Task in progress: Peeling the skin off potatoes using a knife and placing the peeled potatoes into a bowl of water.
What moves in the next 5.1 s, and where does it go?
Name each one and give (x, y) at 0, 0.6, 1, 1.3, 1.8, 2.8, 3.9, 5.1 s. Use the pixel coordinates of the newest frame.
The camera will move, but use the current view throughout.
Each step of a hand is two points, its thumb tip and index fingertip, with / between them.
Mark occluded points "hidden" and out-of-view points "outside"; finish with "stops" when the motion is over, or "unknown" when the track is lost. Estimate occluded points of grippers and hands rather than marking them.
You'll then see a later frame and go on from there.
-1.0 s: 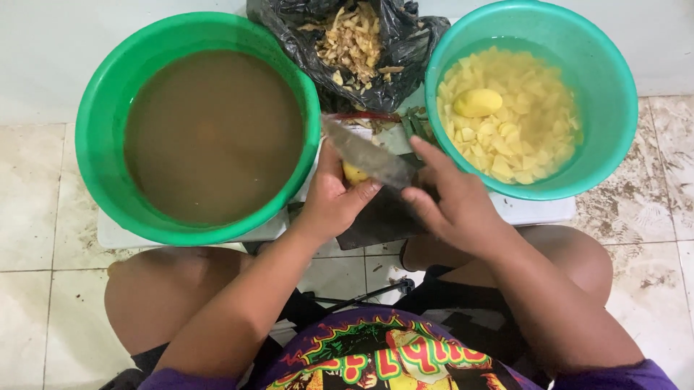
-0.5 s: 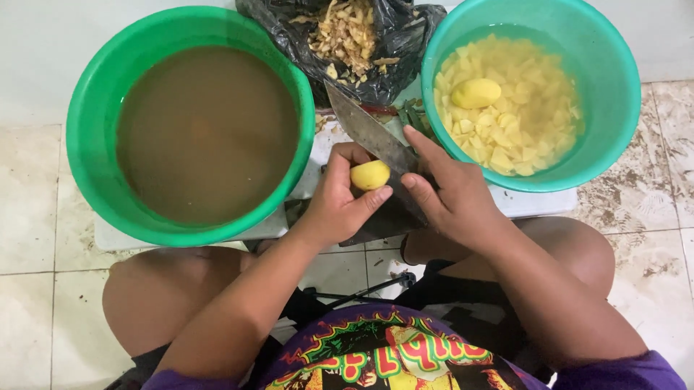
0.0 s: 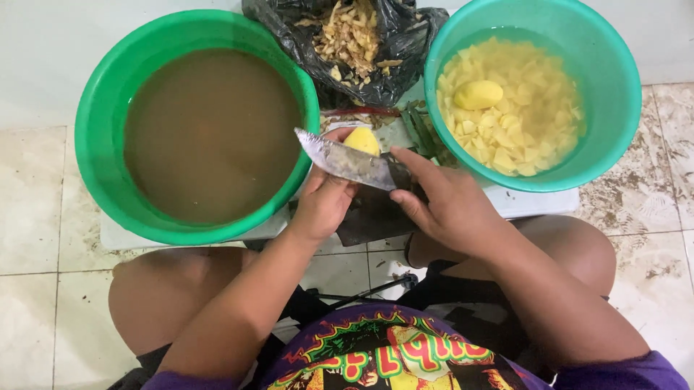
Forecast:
large knife with dark handle: (358, 165) (374, 131) (352, 168) (373, 129) (388, 92) (357, 145) (346, 151) (392, 91)
peeled yellow potato: (361, 146) (371, 169) (354, 145) (378, 181) (368, 163) (349, 149) (360, 152) (348, 146)
left hand: (347, 163)/(354, 135) (358, 172)/(368, 149) (327, 158)/(345, 130) (363, 184)/(374, 160) (357, 167)/(361, 130) (330, 137)/(347, 128) (334, 146)/(349, 128) (358, 156)/(348, 133)
right hand: (397, 196)/(395, 150) (411, 172)/(415, 126) (394, 200)/(392, 155) (406, 177)/(410, 128) (417, 148)/(412, 112) (395, 186)/(395, 161) (390, 188)/(394, 172) (420, 145)/(430, 100)

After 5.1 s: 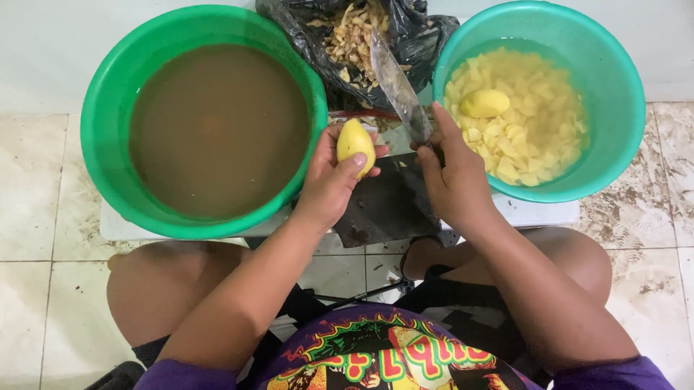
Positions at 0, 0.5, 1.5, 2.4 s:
large knife with dark handle: (402, 95) (355, 164) (389, 117) (397, 106)
peeled yellow potato: (356, 147) (340, 136) (382, 164) (376, 163)
left hand: (365, 158)/(356, 135) (319, 125)/(336, 119) (389, 169)/(389, 125) (370, 151)/(382, 124)
right hand: (427, 150)/(439, 106) (393, 194)/(397, 160) (420, 159)/(437, 122) (424, 154)/(440, 115)

